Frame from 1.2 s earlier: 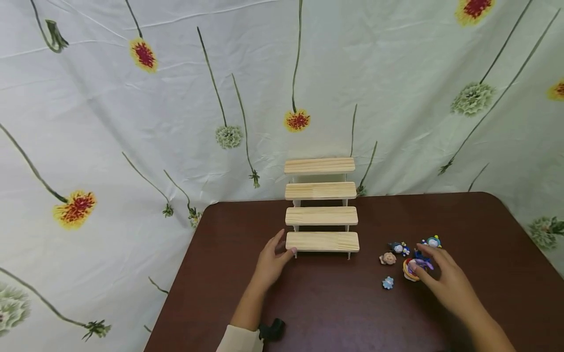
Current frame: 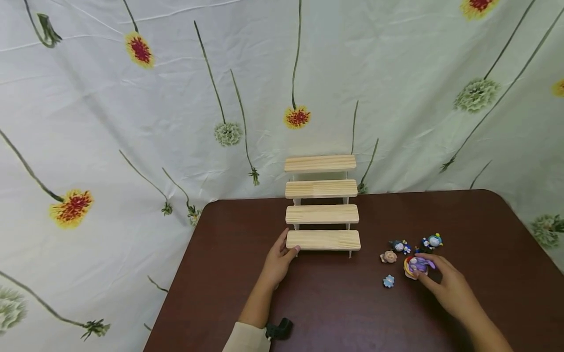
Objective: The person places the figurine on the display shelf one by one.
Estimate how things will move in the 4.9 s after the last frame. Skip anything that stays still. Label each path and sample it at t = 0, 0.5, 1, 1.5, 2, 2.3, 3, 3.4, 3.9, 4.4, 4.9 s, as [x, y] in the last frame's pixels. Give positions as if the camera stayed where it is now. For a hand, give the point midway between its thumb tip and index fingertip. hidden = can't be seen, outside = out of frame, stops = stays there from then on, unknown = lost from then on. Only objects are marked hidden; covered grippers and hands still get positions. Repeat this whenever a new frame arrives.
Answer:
purple figurine on an orange base: [417, 266] [415, 265] [410, 260] [402, 256] [393, 252] [386, 249] [366, 245] [358, 243] [347, 239] [337, 235] [327, 235]
right hand: [402, 261] [401, 260] [397, 255] [390, 252] [379, 247] [373, 245] [353, 241] [345, 240] [334, 236] [325, 232] [314, 232]

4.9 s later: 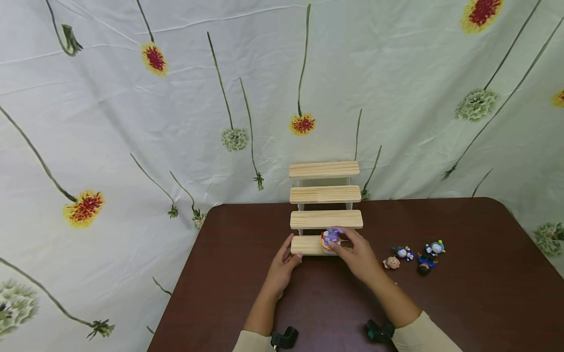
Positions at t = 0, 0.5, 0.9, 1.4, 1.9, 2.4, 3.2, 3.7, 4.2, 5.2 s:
purple figurine on an orange base: [330, 239] [322, 238] [315, 237] stops
right hand: [318, 236] [309, 234] [303, 233] [300, 234] [299, 235] [300, 235] [313, 232] [322, 233] [337, 235] [360, 243]

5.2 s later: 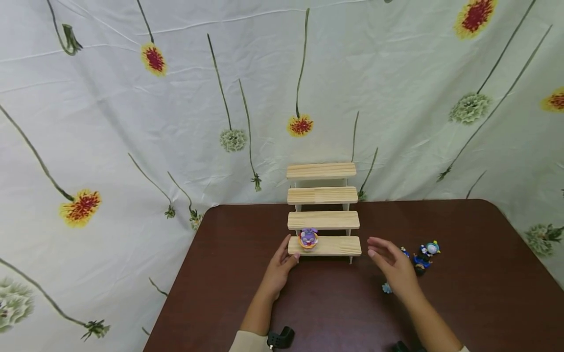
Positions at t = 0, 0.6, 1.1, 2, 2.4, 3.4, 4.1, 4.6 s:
small light blue figurine: [387, 288] [387, 288] [387, 288] [387, 288] [388, 288] [389, 287] [390, 282] [391, 277]
right hand: [357, 243] [363, 252] [369, 261] [373, 276] [373, 279] [371, 283] [373, 276] [374, 269]

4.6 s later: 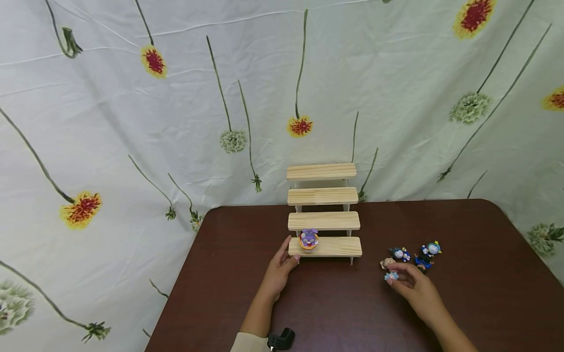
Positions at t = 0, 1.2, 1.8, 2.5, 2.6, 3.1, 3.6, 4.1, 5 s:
small light blue figurine: [391, 278] [379, 270] [373, 264] [365, 260] [363, 259] [356, 257] [351, 253] [345, 249] [335, 245]
right hand: [375, 270] [365, 267] [357, 261] [350, 258] [349, 257] [343, 252] [337, 247] [332, 246] [322, 244]

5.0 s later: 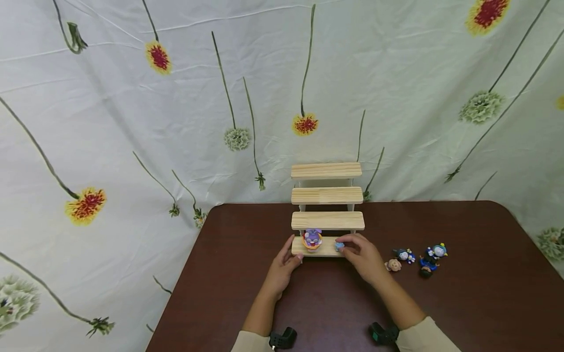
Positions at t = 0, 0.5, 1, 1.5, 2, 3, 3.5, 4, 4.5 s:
right hand: [325, 244] [322, 243] [322, 243] [322, 243] [322, 240] [334, 235] [343, 236] [354, 238] [364, 242]

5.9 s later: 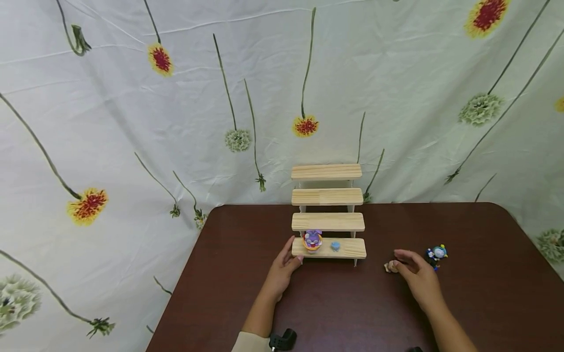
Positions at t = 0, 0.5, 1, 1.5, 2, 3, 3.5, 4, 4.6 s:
small beige figurine: [391, 267] [392, 266] [393, 266] [393, 266] [393, 266] [392, 262] [392, 259] [391, 257] [390, 253]

